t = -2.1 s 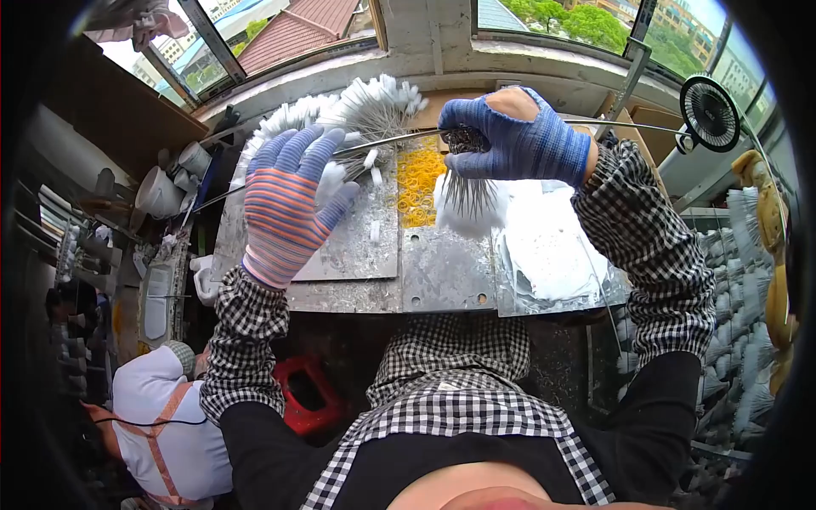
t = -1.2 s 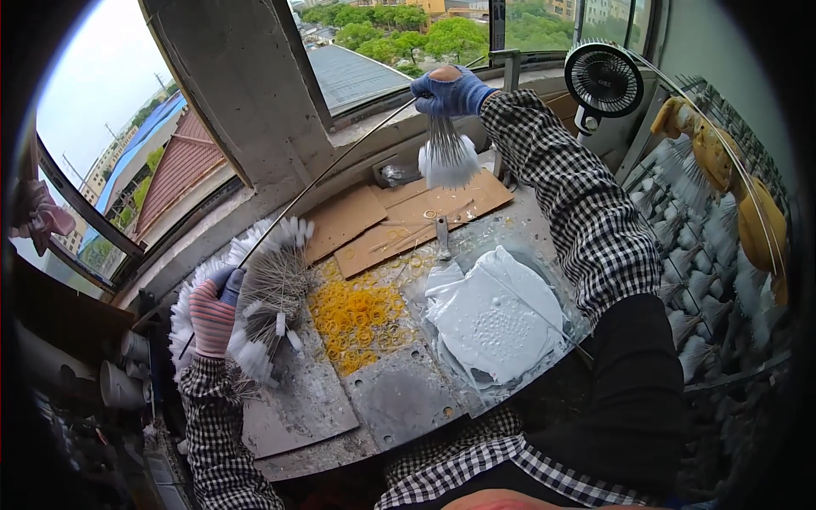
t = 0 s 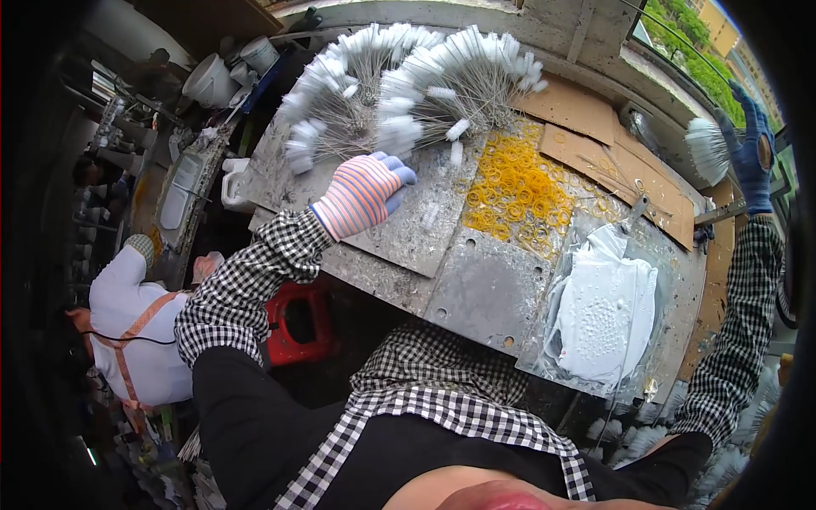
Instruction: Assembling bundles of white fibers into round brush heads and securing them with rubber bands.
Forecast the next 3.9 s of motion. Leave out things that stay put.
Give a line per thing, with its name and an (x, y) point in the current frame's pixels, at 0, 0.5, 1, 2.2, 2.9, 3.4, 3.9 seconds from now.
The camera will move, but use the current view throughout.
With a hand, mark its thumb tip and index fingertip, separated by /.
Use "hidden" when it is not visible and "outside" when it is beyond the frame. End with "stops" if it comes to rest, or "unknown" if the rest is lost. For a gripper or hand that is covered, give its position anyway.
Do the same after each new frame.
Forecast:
bundle of white wire-stem brushes: hidden (315, 165) (300, 144) (423, 264) (451, 338) (456, 269) (464, 292)
left hand: (395, 193)/(402, 178) (328, 175)/(331, 154) (316, 140)/(326, 126) (452, 250)/(445, 206) (480, 282)/(488, 260) (479, 245)/(481, 233) (455, 328)/(480, 278)
right hand: (718, 109)/(726, 83) (389, 219)/(387, 205) (347, 144)/(345, 139) (320, 198)/(323, 182) (398, 305)/(402, 241) (443, 331)/(487, 220) (455, 314)/(475, 274)

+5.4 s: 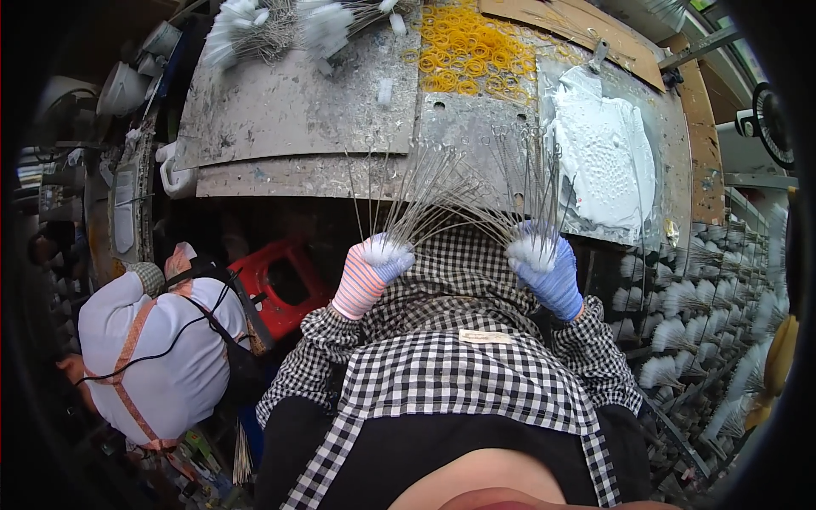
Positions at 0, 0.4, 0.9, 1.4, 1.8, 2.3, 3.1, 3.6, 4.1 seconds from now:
bundle of white wire-stem brushes: (459, 223) (469, 228) (470, 213) (469, 227) (459, 258) (456, 254) (488, 133) (477, 162) (483, 169)
left hand: (417, 261)/(413, 255) (376, 259)/(371, 247) (468, 257)/(467, 231) (484, 314)/(485, 263) (468, 269)/(477, 203) (521, 234)/(523, 208) (528, 110)/(525, 101) (468, 128)/(469, 101) (413, 102)/(447, 90)
right hand: (505, 268)/(509, 242) (542, 254)/(546, 235) (467, 253)/(478, 218) (462, 285)/(469, 235) (459, 316)/(448, 263) (475, 269)/(494, 179) (498, 176)/(513, 114) (388, 161)/(370, 104) (381, 183)/(322, 90)

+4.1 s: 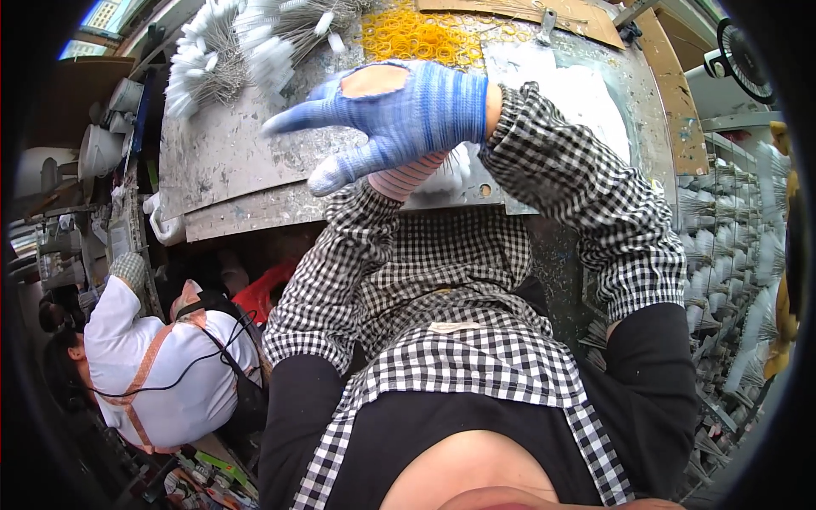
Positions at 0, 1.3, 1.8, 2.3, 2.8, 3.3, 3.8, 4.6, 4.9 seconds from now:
bundle of white wire-stem brushes: (445, 166) (432, 163) (430, 158) (505, 164) (570, 173) (564, 158) (556, 163) (556, 162) (563, 160)
left hand: (365, 115)/(397, 96) (462, 98)/(464, 89) (467, 92)/(478, 79) (460, 107)/(480, 99) (629, 130)/(640, 116) (628, 124)/(623, 119) (635, 117)/(633, 114) (636, 123)/(640, 124) (635, 121)/(641, 120)
right hand: (316, 209)/(258, 136) (415, 146)/(414, 112) (407, 152)/(408, 119) (394, 152)/(404, 134) (532, 141)/(545, 112) (545, 135)/(561, 102) (556, 131)/(569, 110) stops

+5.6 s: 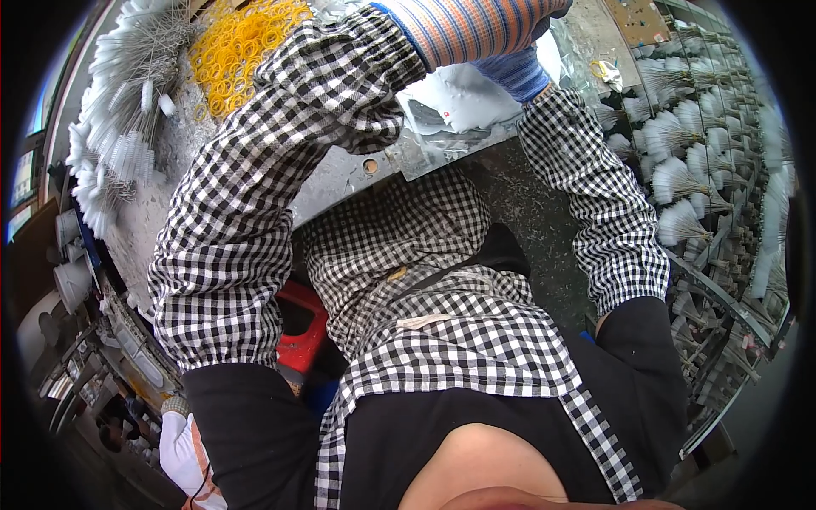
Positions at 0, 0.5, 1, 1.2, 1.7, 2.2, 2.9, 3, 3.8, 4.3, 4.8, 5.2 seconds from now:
bundle of white wire-stem brushes: (472, 87) (472, 86) (470, 87) (478, 88) (257, 91) (196, 163) (160, 246) (158, 240) (220, 156) (203, 152) (253, 152) (226, 111)
yellow rubber band: hidden hidden hidden hidden hidden hidden hidden hidden (156, 132) (176, 121) (193, 113) (204, 109)
left hand: (546, 2)/(557, 3) (540, 6)/(557, 8) (544, 3)/(546, 3) (575, 31)/outside (315, 68)/(303, 39) (262, 160)/(260, 158) (169, 207)/(168, 188) (167, 203)/(166, 184) (234, 98)/(228, 76) (276, 108)/(272, 83) (256, 91)/(254, 41) (205, 118)/(236, 73)
right hand: (462, 14)/outside (462, 19)/outside (440, 43)/outside (464, 40)/(480, 6) (374, 137)/(351, 90) outside (264, 69)/(262, 68) (264, 67)/(262, 66) (162, 145)/(134, 63) (208, 118)/(189, 82) (168, 145)/(142, 135) (134, 199)/(73, 132)

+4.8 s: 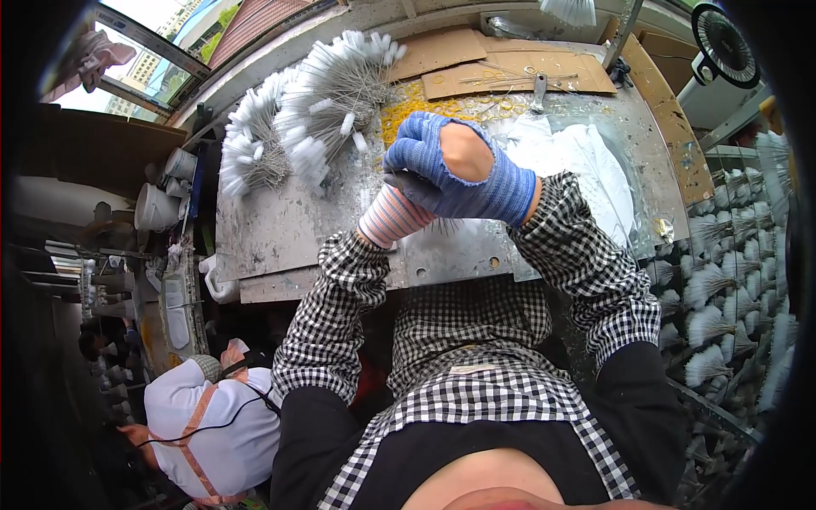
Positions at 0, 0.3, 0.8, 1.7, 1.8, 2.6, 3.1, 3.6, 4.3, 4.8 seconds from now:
bundle of white wire-stem brushes: (444, 217) (418, 179) (438, 211) (438, 223) (452, 229) (484, 183) (507, 167) (567, 195) (560, 195) (556, 199)
yellow rubber band: (399, 167) (404, 168) hidden hidden hidden (466, 112) hidden hidden (595, 173) (597, 183)
left hand: (450, 179)/(459, 146) (405, 176)/(432, 157) (432, 225)/(456, 214) (419, 237)/(442, 224) (409, 221)/(444, 207) (498, 155)/(500, 144) (542, 112)/(532, 111) (590, 162)/(604, 150) (583, 174)/(596, 161) (578, 186)/(594, 173)
right hand: (403, 181)/(392, 163) (409, 199)/(410, 138) (549, 250)/(547, 240) (548, 251)/(545, 243) (556, 238)/(551, 230) (520, 218)/(520, 198) (523, 192)/(535, 170) (559, 177)/(562, 162) (555, 180)/(556, 167) (554, 195)/(554, 184)

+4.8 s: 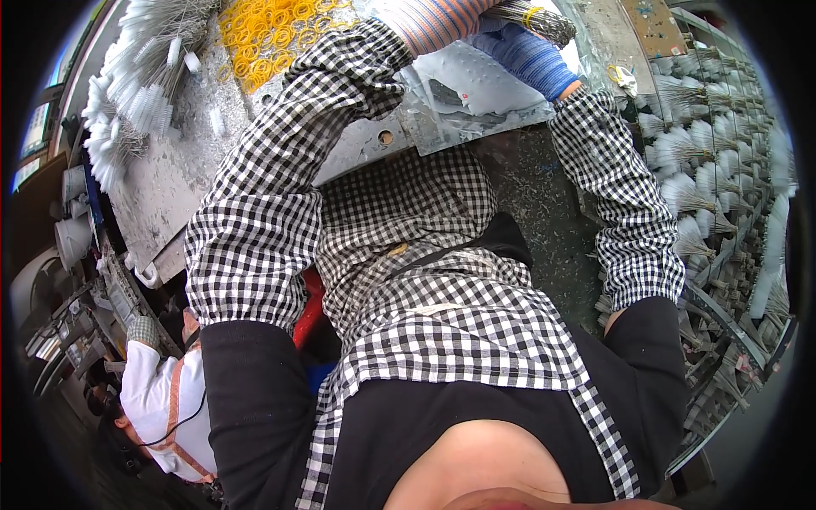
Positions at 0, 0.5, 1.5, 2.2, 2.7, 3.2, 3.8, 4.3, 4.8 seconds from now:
bundle of white wire-stem brushes: (472, 41) (472, 29) (325, 127) (325, 100) (314, 103) (291, 115) (248, 137) (202, 261) (201, 310)
left hand: (501, 17)/outside (499, 6)/outside (321, 192)/(299, 176) (356, 147)/(327, 105) (353, 147)/(322, 112) (353, 151)/(308, 109) (275, 176)/(279, 119) (201, 245)/(191, 226) (199, 340)/(185, 304)
right hand: (469, 38)/(467, 27) (472, 38)/(475, 23) (321, 173)/(302, 142) (327, 154)/(314, 125) (329, 164)/(314, 130) (334, 178)/(328, 137) (328, 166)/(322, 134) (156, 254)/(110, 262) (305, 179)/(303, 172)

